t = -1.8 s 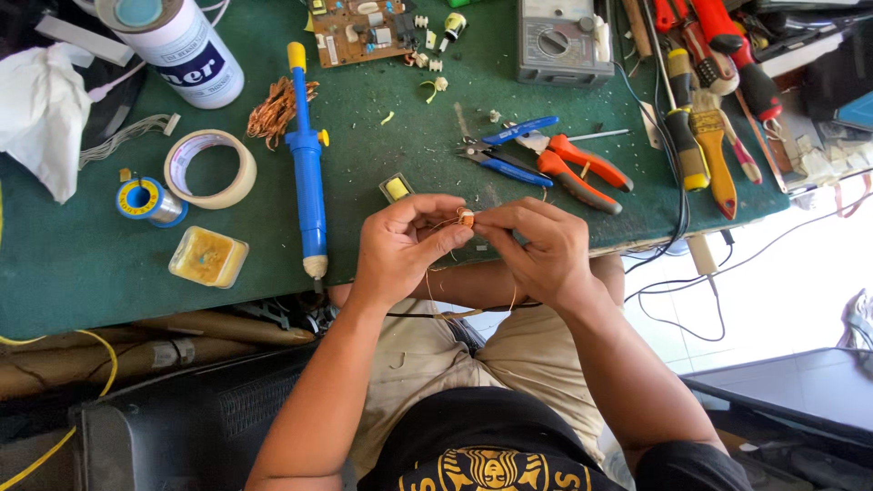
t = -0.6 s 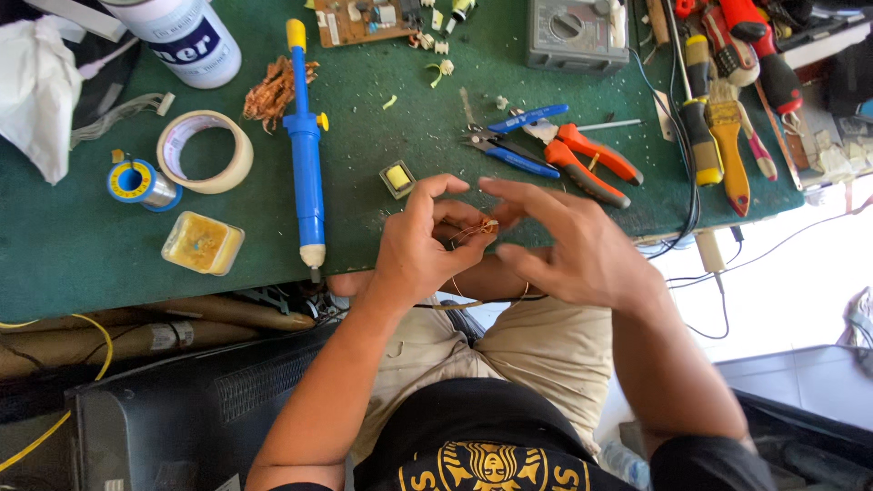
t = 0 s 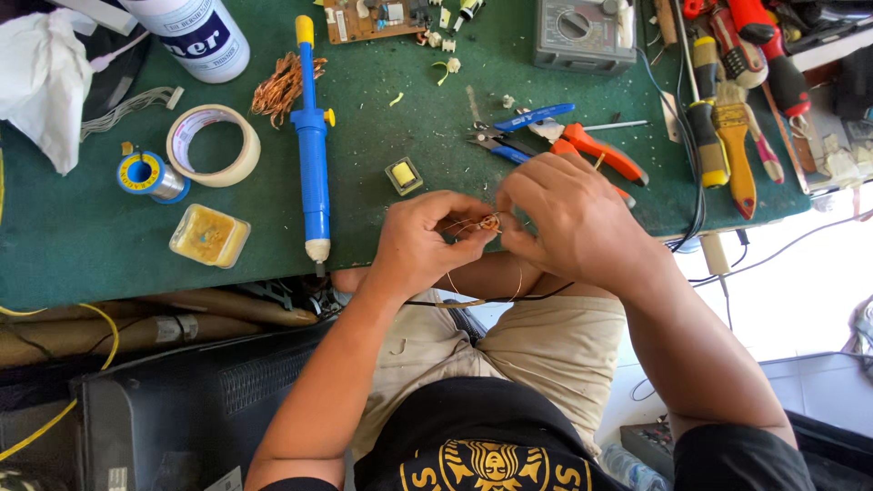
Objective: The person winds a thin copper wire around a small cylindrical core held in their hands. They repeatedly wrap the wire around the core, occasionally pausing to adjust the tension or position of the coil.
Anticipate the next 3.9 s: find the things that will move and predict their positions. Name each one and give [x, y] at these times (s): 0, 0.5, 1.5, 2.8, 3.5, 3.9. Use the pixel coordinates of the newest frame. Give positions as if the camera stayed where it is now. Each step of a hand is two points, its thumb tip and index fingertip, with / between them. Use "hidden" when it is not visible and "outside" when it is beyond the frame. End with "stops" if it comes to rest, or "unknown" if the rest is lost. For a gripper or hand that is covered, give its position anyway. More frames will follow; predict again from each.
small copper-wound core: [490, 222] [481, 217] [466, 203] [467, 209] [475, 213] [474, 211]
thin copper wire strand: [480, 300] [451, 283] [524, 192] [473, 296] [432, 274] [437, 274]
left hand: [490, 232]/[488, 208] [483, 234]/[478, 206] [469, 216]/[466, 194] [479, 224]/[471, 190] [475, 227]/[470, 203] [480, 230]/[470, 192]
right hand: [499, 212]/[515, 209] [513, 216]/[503, 217] [634, 163]/[636, 151] [494, 219]/[490, 217] [501, 219]/[494, 221] [508, 215]/[495, 212]

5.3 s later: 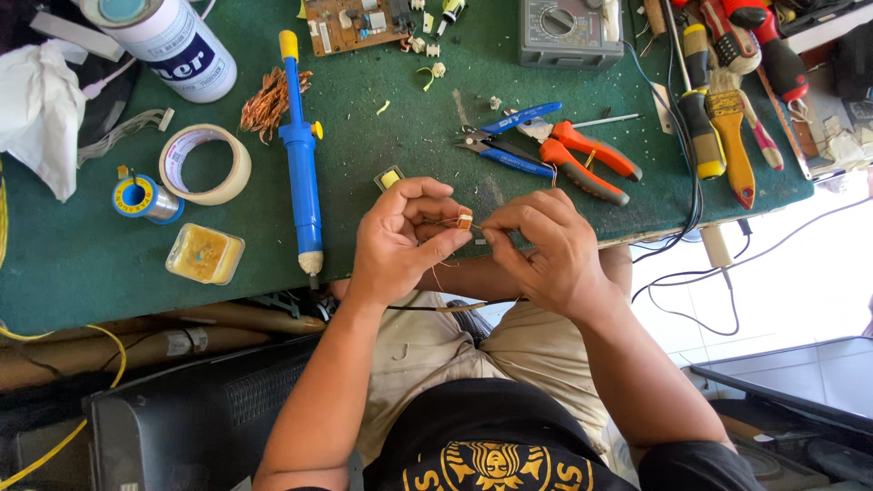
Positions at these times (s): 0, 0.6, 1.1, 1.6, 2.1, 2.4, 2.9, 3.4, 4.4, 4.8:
small copper-wound core: [464, 220] [470, 225] [477, 226] [472, 228] [473, 231] [469, 229] [473, 220] [469, 228] [435, 200] [440, 194]
thin copper wire strand: [439, 284] [444, 287] [451, 290] [450, 300] [467, 322] [474, 320] [480, 312] [487, 315] [508, 192] [516, 193]
left hand: [468, 238]/[448, 190] [474, 242]/[457, 198] [478, 241]/[459, 198] [481, 237]/[454, 190] [482, 244]/[459, 200] [478, 236]/[480, 217] [477, 236]/[470, 208] [473, 241]/[474, 225] [437, 209]/[438, 191] [445, 206]/[440, 185]
right hand: [486, 226]/[483, 229] [480, 228]/[481, 226] [486, 231]/[487, 219] [466, 227]/[480, 219] [480, 249]/[457, 228] [491, 225]/[503, 241] [502, 204]/[497, 210] [515, 225]/[512, 234] [615, 170]/[605, 159] [641, 167]/[641, 148]

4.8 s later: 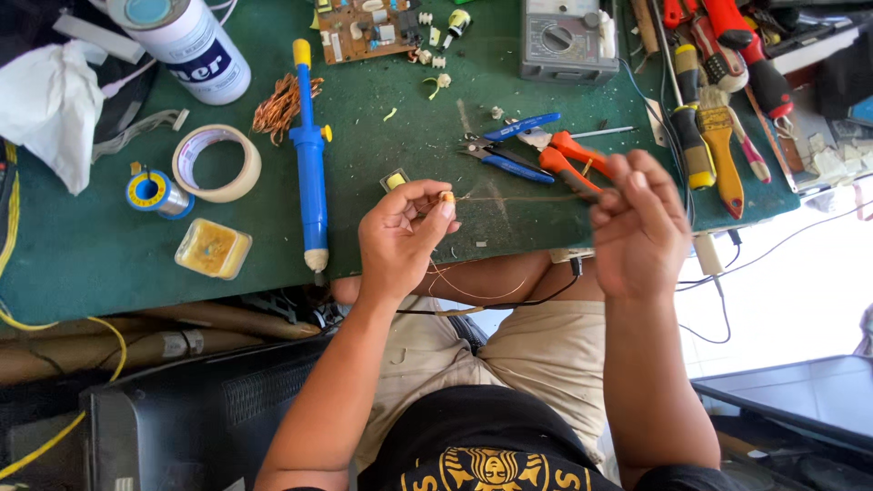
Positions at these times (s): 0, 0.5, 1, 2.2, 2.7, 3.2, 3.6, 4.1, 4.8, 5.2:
small copper-wound core: [446, 198] [453, 215] [458, 206] [460, 214] [464, 212] [469, 214] [477, 226] [476, 234] [445, 208] [450, 167]
thin copper wire strand: [518, 199] [443, 286] [442, 287] [432, 274] [426, 273] [436, 278] [465, 298] [473, 307] [512, 203] [507, 203]
left hand: [450, 209]/[446, 189] [459, 221]/[457, 201] [458, 220]/[455, 191] [462, 229]/[450, 206] [465, 229]/[454, 206] [473, 227]/[463, 205] [483, 233]/[476, 214] [480, 241]/[481, 223] [444, 212]/[451, 193] [430, 264]/[436, 283]
right hand: [637, 177]/[638, 160] [456, 236]/[453, 198] [479, 216]/[477, 207] [482, 215]/[480, 215] [479, 215]/[474, 215] [485, 220]/[481, 207] [486, 216]/[492, 215] [491, 249]/[492, 246] [613, 190]/[613, 181] [661, 256]/[658, 248]

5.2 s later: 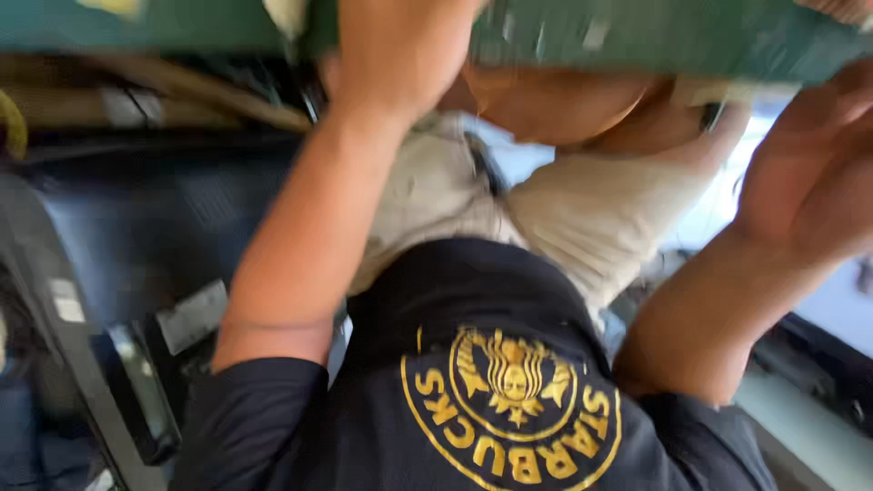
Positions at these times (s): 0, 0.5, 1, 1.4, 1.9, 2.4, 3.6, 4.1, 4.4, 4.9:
right hand: [849, 87]/[852, 72] outside unknown

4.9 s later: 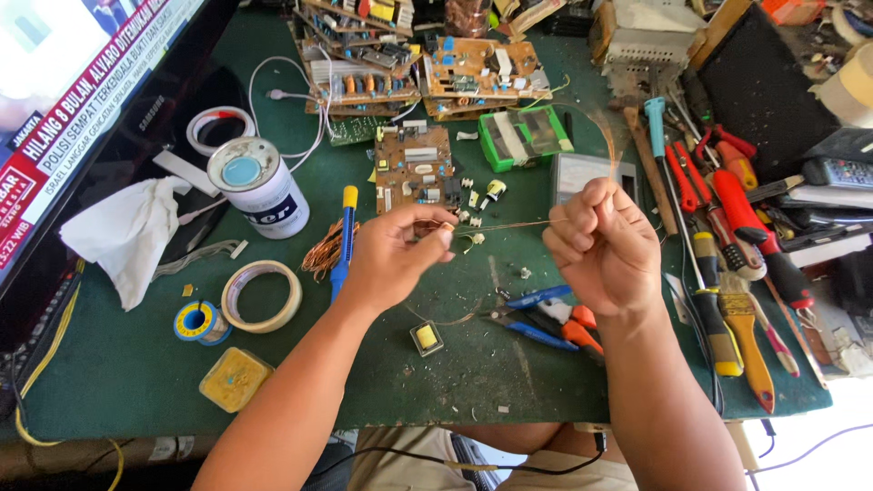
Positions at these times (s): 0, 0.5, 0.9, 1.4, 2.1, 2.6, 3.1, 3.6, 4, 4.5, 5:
small copper-wound core: [446, 228] [432, 209] [475, 257] [474, 254] [485, 263] [465, 258] [460, 254] [455, 254] [444, 238] [464, 242] [473, 251]
thin copper wire strand: [507, 226] [449, 305] [465, 307] [477, 293] [461, 309] [506, 191] [491, 258] [519, 241] [515, 237] [501, 215] [467, 304]
left hand: [447, 239]/[453, 222] [435, 218]/[429, 199] [476, 269]/[470, 241] [474, 269]/[467, 243] [476, 277]/[478, 256] [469, 264]/[473, 249] [459, 257]/[465, 243] [461, 258]/[465, 244] [448, 249]/[454, 231] [460, 256]/[467, 230] [471, 263]/[471, 230]
right hand: [603, 202]/[592, 199] [592, 179]/[587, 190] [479, 266]/[477, 243] [488, 254]/[485, 250] [497, 269]/[494, 235] [483, 254]/[479, 254] [525, 271]/[522, 272] [631, 190]/[622, 193] [607, 181]/[608, 177] [492, 260]/[502, 238] [490, 257]/[491, 254]

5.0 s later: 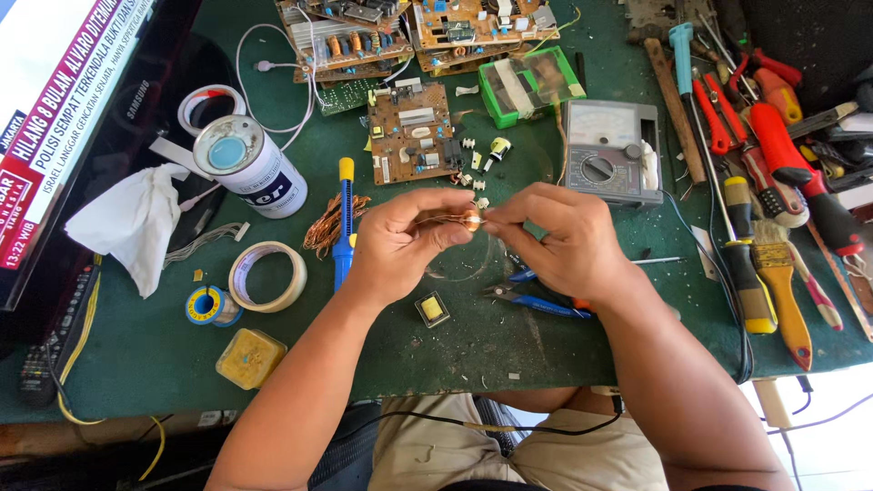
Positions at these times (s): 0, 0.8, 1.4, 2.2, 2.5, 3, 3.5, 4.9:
small copper-wound core: [471, 220] [468, 218] [457, 221] [435, 214] [439, 193] [466, 208] [467, 210] [463, 226]
thin copper wire strand: [467, 277] [465, 285] [477, 232] [510, 205] [443, 266] [497, 260] [469, 280] [482, 190]
left hand: [469, 233]/[466, 197] [465, 223]/[452, 197] [458, 225]/[462, 210] [433, 215]/[440, 208] [440, 205]/[438, 180] [461, 223]/[456, 190] [466, 220]/[445, 185] [464, 231]/[471, 208]
right hand: [490, 224]/[490, 221] [482, 225]/[477, 217] [495, 247]/[496, 250] [578, 142]/[574, 132] [546, 159]/[589, 113] [489, 213]/[484, 207] [491, 211]/[479, 211] [476, 242]/[478, 237]

